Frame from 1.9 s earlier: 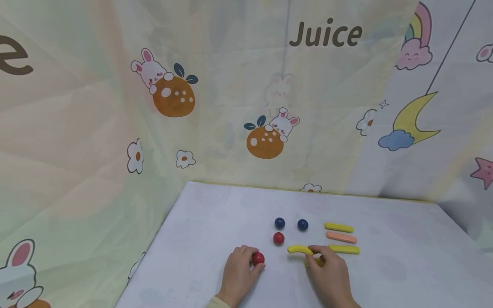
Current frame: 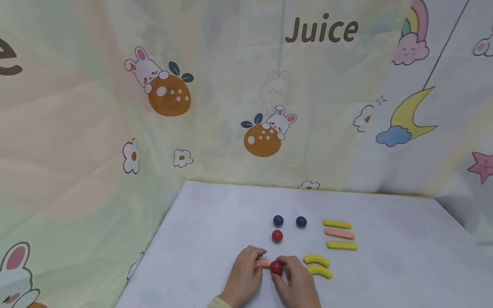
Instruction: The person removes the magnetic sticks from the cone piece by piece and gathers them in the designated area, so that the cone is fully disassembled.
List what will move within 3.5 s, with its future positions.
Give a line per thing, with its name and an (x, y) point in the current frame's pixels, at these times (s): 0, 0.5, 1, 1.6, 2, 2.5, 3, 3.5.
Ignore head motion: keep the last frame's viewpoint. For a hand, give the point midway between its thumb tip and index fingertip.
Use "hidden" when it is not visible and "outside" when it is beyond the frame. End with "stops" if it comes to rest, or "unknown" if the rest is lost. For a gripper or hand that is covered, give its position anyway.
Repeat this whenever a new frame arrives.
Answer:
red magnetic ball: (277, 268) (277, 267) (278, 271) (292, 233) stops
pink curved magnetic stick: (262, 263) (262, 258) (259, 257) (264, 262) (265, 262) (264, 262) (263, 262) (276, 273)
left hand: (265, 261) (260, 261) (258, 260) (261, 261) (261, 261) (253, 254) (248, 251) (248, 251)
right hand: (275, 270) (276, 271) (278, 272) (295, 234) (296, 234) (299, 236) (270, 266) (283, 278)

